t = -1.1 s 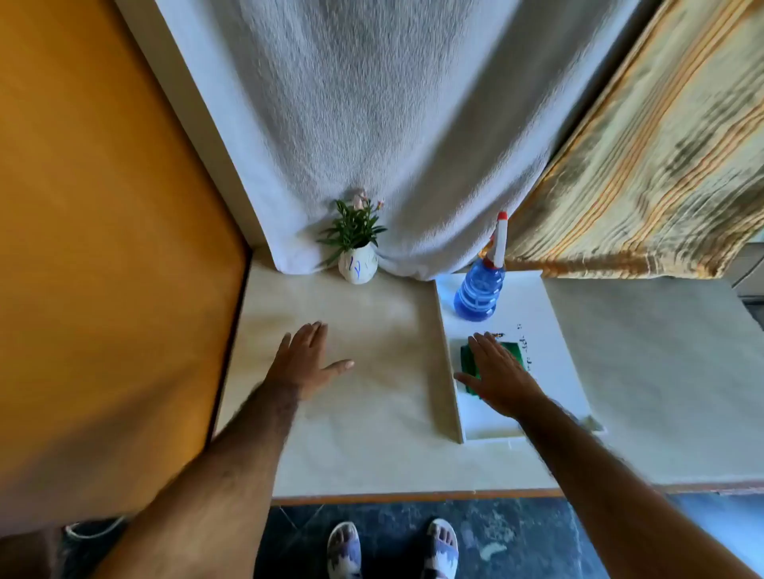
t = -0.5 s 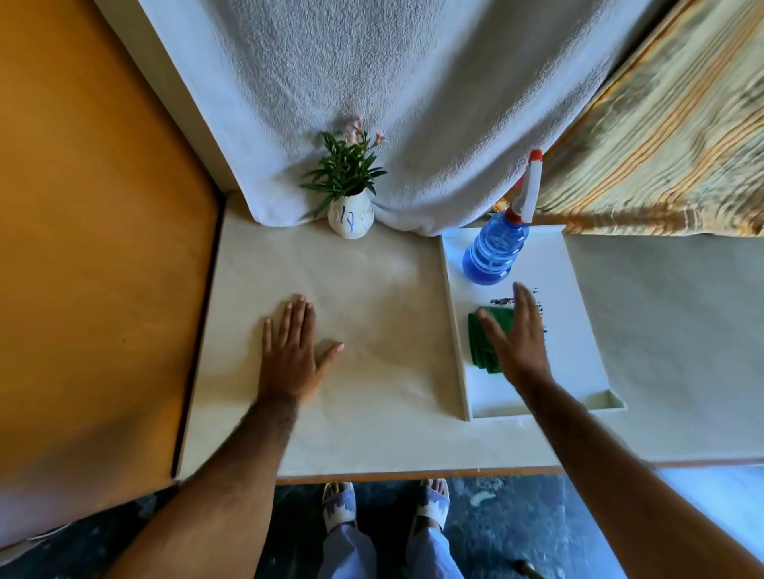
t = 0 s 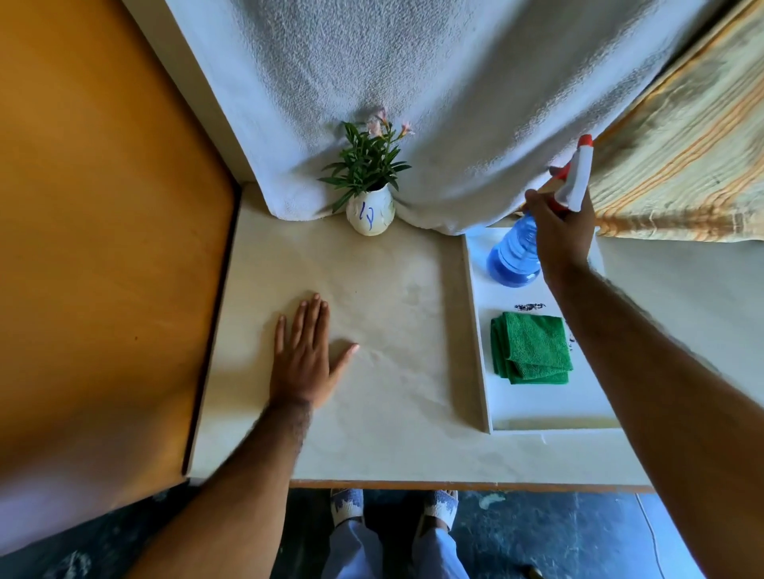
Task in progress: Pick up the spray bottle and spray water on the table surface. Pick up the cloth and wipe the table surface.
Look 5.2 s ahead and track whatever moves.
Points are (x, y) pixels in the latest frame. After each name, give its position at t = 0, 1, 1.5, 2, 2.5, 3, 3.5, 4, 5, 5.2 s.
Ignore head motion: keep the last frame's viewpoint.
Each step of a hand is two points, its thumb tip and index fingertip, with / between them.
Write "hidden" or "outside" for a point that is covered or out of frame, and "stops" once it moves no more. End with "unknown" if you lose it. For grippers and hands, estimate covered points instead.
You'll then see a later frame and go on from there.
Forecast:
blue spray bottle with white and red nozzle: (532, 236) (408, 304) (417, 299) (526, 228) (530, 241) (536, 240) stops
folded green cloth: (531, 347) (531, 347) (531, 347) (531, 347) (531, 347) (531, 347) (527, 346) (416, 284) (351, 251) (356, 247)
right hand: (529, 197)/(546, 179) (361, 248)/(383, 264) (397, 248)/(396, 251) (527, 191)/(529, 166) (520, 206)/(538, 193) (484, 379)/(524, 332) (530, 374)/(521, 331) (430, 290)/(415, 270) (371, 265)/(347, 255) (362, 266)/(347, 260)

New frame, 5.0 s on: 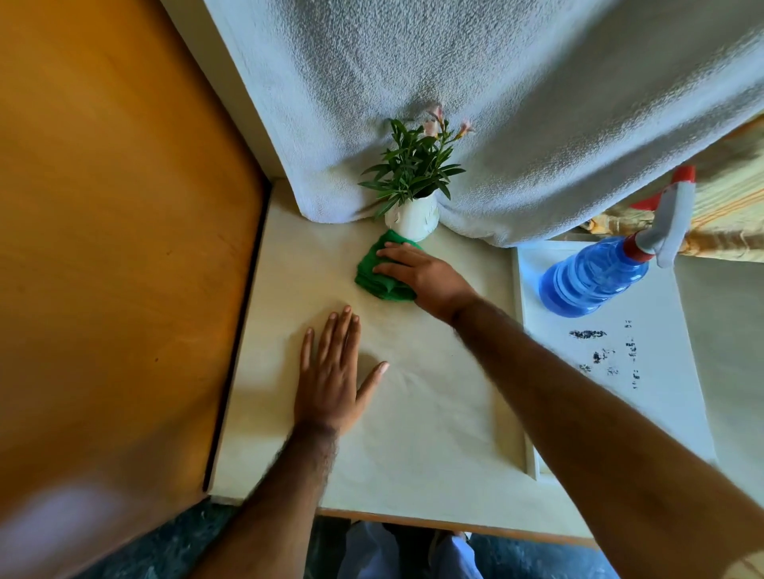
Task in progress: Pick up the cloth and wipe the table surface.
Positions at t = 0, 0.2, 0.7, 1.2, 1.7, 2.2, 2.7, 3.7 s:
folded green cloth: (390, 266) (398, 264) (406, 269) (418, 242) (411, 251) (420, 253) (408, 270) (603, 404)
right hand: (409, 279)/(384, 267) (401, 281)/(384, 274) (423, 284)/(398, 270) (428, 263)/(407, 252) (412, 270)/(400, 265) (424, 268)/(408, 265) (432, 278)/(402, 265) (600, 419)/(592, 360)

